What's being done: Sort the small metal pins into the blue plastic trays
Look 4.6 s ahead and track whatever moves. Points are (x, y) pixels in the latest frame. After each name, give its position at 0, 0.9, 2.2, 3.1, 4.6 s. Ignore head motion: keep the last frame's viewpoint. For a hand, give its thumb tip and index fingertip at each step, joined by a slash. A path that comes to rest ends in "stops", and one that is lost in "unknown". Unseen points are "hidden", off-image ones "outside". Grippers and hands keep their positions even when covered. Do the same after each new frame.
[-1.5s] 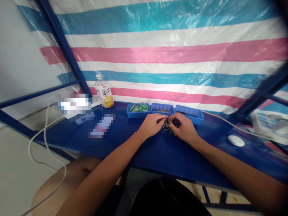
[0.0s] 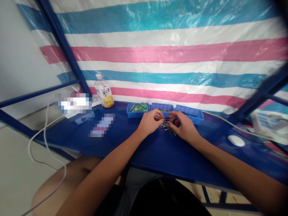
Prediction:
left hand: (164, 120)/(163, 118) (168, 120)/(166, 111) (161, 117)/(162, 107) (164, 119)/(167, 118) (165, 120)/(169, 116)
right hand: (169, 122)/(167, 115) (168, 122)/(166, 124) (164, 127)/(160, 127) (168, 124)/(165, 122) (168, 124)/(167, 121)

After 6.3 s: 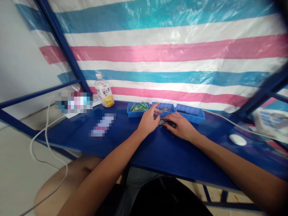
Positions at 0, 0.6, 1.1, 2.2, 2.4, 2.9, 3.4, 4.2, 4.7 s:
left hand: (158, 116)/(161, 104) (161, 117)/(164, 109) (165, 119)/(167, 111) (164, 119)/(162, 116) (166, 119)/(163, 116) (163, 113)/(161, 108) (162, 114)/(162, 109) (164, 119)/(169, 115) (165, 119)/(169, 114)
right hand: (165, 125)/(163, 121) (168, 123)/(165, 122) (170, 118)/(168, 115) (170, 122)/(166, 116) (169, 123)/(166, 122) (170, 113)/(171, 118) (165, 126)/(161, 124) (169, 119)/(169, 118) (170, 119)/(170, 117)

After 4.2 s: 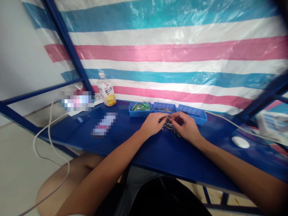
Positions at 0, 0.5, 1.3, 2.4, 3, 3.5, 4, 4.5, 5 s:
pile of small metal pins: (170, 126) (170, 126) (170, 126) (170, 126) (165, 123) (170, 126) stops
left hand: (166, 119)/(171, 115) (167, 119)/(171, 114) (165, 116)/(162, 114) (165, 114)/(164, 110) (165, 115)/(165, 110) (165, 116)/(166, 112) (165, 120)/(172, 115) (166, 117)/(167, 115) (165, 121)/(168, 117)
right hand: (171, 120)/(170, 118) (172, 119)/(171, 117) (171, 121)/(168, 119) (174, 112)/(173, 119) (169, 125)/(166, 124) (171, 119)/(170, 115) (170, 119)/(171, 117) (171, 120)/(169, 118) (171, 122)/(171, 121)

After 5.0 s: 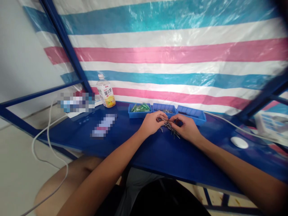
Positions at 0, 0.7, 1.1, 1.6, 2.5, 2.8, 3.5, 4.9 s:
pile of small metal pins: (169, 127) (169, 127) (169, 127) (168, 127) (161, 124) (161, 124) (170, 127) (170, 127)
left hand: (165, 122)/(168, 118) (167, 120)/(170, 116) (167, 121)/(166, 119) (168, 120)/(165, 115) (160, 111)/(161, 107) (161, 111)/(161, 107) (164, 115)/(165, 112) (169, 120)/(166, 113)
right hand: (170, 123)/(170, 122) (171, 121)/(171, 119) (169, 123)/(169, 120) (169, 123)/(168, 126) (162, 134)/(155, 129) (165, 129)/(161, 128) (171, 119)/(172, 112) (169, 123)/(166, 123)

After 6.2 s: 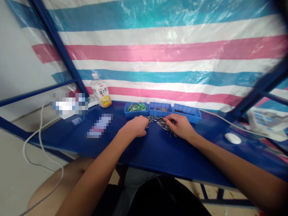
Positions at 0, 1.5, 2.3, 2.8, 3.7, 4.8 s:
pile of small metal pins: (161, 124) (167, 126) stops
left hand: (141, 132)/(145, 130) (169, 115)/(171, 113) (167, 115)/(163, 112) (167, 114)/(162, 112) (160, 106)/(159, 103) (168, 126)/(167, 122)
right hand: (164, 119)/(165, 123) (172, 116)/(172, 111) (169, 118)/(169, 115) (169, 119)/(167, 120) (179, 127)/(182, 124) (174, 124)/(172, 123)

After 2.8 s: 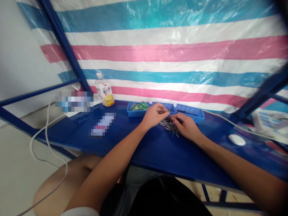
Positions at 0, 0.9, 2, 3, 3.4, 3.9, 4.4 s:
left hand: (170, 114)/(165, 111) (163, 106)/(162, 103) (170, 126)/(169, 122) (170, 115)/(169, 113) (172, 121)/(170, 115) (174, 119)/(173, 113) (172, 119)/(173, 115)
right hand: (172, 118)/(170, 120) (181, 127)/(184, 124) (176, 124)/(175, 123) (174, 121)/(170, 120) (175, 120)/(175, 120) (176, 121)/(175, 116) (173, 120)/(173, 118)

